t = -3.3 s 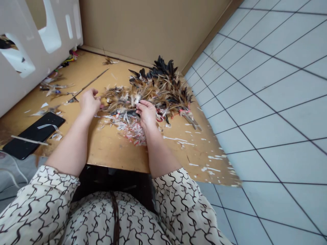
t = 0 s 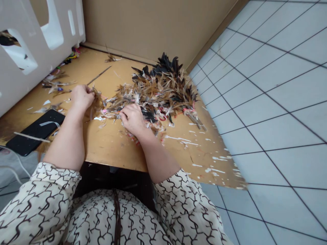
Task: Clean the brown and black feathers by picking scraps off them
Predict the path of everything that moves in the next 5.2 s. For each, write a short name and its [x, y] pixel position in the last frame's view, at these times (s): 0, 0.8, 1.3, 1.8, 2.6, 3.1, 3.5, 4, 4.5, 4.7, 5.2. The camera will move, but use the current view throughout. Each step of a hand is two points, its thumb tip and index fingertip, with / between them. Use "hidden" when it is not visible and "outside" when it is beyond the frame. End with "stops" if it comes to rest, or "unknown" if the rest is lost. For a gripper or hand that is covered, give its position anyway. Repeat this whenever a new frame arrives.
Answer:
clump of brown feathers: [96, 101] [94, 99] [89, 105] [85, 112] stops
brown feather: hidden [97, 87] [120, 100] [135, 98] [141, 97] hidden hidden hidden hidden hidden hidden
small bunch of brown feathers: hidden hidden hidden hidden hidden hidden [101, 100] [112, 103] [120, 106] [119, 105] [130, 98]
left hand: [90, 95]/[91, 94] [95, 87]/[92, 86] [116, 101]/[114, 100] unknown
right hand: [119, 112]/[118, 116] [120, 112]/[118, 115] [122, 111]/[119, 102] [131, 102]/[132, 102] [137, 102]/[141, 94] [133, 106]/[130, 98] [127, 109]/[123, 107] [122, 107]/[120, 103] [122, 110]/[120, 113] [122, 110]/[120, 113] [127, 100]/[128, 102]

